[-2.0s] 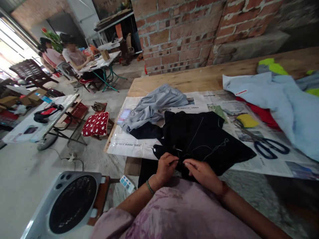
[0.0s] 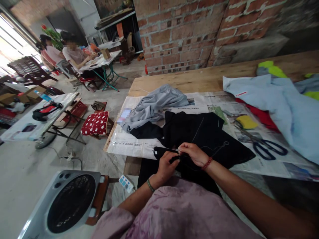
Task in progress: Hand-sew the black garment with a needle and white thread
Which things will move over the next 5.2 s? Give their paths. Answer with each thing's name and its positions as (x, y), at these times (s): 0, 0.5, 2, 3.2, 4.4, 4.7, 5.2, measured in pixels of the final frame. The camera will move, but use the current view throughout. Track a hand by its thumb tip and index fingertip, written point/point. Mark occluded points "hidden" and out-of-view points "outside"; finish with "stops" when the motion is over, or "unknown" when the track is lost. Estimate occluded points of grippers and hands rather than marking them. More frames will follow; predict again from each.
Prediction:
needle with white thread: (178, 151) (178, 152) (176, 141) hidden (243, 104) (180, 157) (180, 164)
left hand: (178, 160)/(180, 156) (178, 160)/(180, 158) (178, 162)/(179, 161) (173, 162)/(174, 161) (172, 163)/(174, 162) (172, 163)/(172, 161) (172, 167)/(172, 161)
right hand: (178, 149)/(180, 151) (179, 153)/(180, 153) (182, 138)/(181, 139) unknown

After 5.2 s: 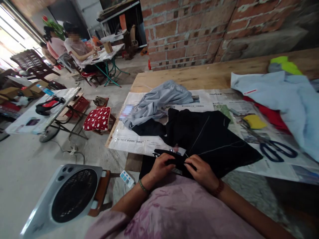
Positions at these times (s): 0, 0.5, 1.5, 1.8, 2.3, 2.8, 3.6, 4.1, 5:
needle with white thread: (184, 163) (185, 163) (184, 164) (188, 157) (184, 159) (182, 159) (180, 158) (183, 160) (185, 161)
left hand: (175, 166)/(176, 160) (176, 164)/(176, 160) (179, 166)/(179, 164) (179, 166)/(178, 164) (179, 165)/(179, 164) (180, 165)/(180, 164) (185, 169)/(185, 168) (184, 168)/(185, 167) (186, 165)/(186, 165)
right hand: (187, 163)/(185, 164) (187, 163)/(185, 164) (188, 164)/(185, 164) (194, 158)/(185, 151) (189, 159)/(185, 163) (187, 161)/(183, 164) (185, 159)/(180, 158) (184, 159)/(185, 161) (186, 159)/(188, 163)

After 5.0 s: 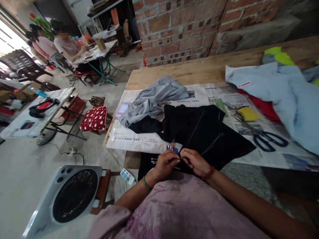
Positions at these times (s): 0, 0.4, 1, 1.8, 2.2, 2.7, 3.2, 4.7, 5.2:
needle with white thread: (180, 156) (179, 155) (185, 103) (175, 144) (184, 139) (177, 150) (178, 154) (182, 155) (183, 153)
left hand: (180, 160)/(181, 160) (179, 158)/(181, 158) (181, 108)/(185, 107) (174, 148)/(175, 148) (173, 148)/(174, 148) (175, 150)/(176, 150) (175, 152)/(177, 152) (182, 155)/(183, 155) (183, 156)/(184, 156)
right hand: (181, 154)/(183, 157) (180, 155)/(183, 157) (185, 104)/(189, 109) (175, 143)/(177, 147) (185, 143)/(181, 139) (179, 151)/(177, 151) (182, 155)/(179, 158) (185, 157)/(182, 157) (185, 154)/(184, 156)

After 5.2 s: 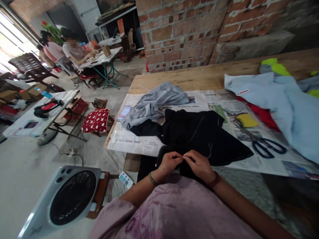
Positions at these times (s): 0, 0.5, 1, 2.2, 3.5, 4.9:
black garment: (198, 138) (197, 131) (196, 126) (194, 134) (198, 135) (200, 137)
needle with white thread: (183, 156) (187, 142) (186, 139) (196, 149) (192, 152) (194, 157)
left hand: (183, 159)/(184, 159) (180, 151)/(179, 151) (171, 137)/(173, 136) (170, 154)/(169, 153) (158, 150)/(164, 152) (171, 138)/(168, 139)
right hand: (185, 157)/(184, 158) (190, 142)/(189, 143) (201, 136)/(195, 134) (202, 142)/(198, 140) (193, 154)/(190, 144) (195, 157)/(190, 153)

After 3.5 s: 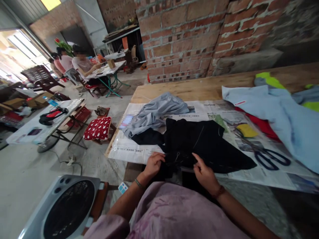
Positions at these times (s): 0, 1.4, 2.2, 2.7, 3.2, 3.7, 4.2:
needle with white thread: (193, 163) (196, 167) (195, 165) (195, 166) (196, 165) (199, 140) (200, 157)
left hand: (160, 160)/(165, 161) (172, 148)/(170, 149) (175, 177)/(171, 174) (187, 184)/(186, 185) (187, 180)/(185, 181) (171, 149)/(174, 148) (171, 162)/(172, 159)
right hand: (195, 164)/(191, 154) (197, 168)/(192, 163) (197, 167)/(192, 162) (198, 167)/(192, 163) (197, 165)/(193, 161) (203, 140)/(201, 138) (201, 155)/(199, 154)

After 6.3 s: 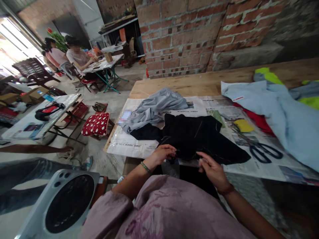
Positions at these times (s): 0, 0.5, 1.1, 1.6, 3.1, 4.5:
needle with white thread: (200, 158) (179, 156) (179, 157) (181, 161) (209, 163) (235, 185)
left hand: (176, 151)/(175, 150) (176, 154)/(176, 153) (177, 158)/(177, 158) (161, 139)/(159, 141) (149, 137)/(148, 135) (150, 137)/(149, 135)
right hand: (200, 160)/(195, 155) (181, 160)/(181, 159) (181, 157)/(180, 159) (183, 161)/(183, 164) (219, 156)/(221, 146) (249, 178)/(247, 186)

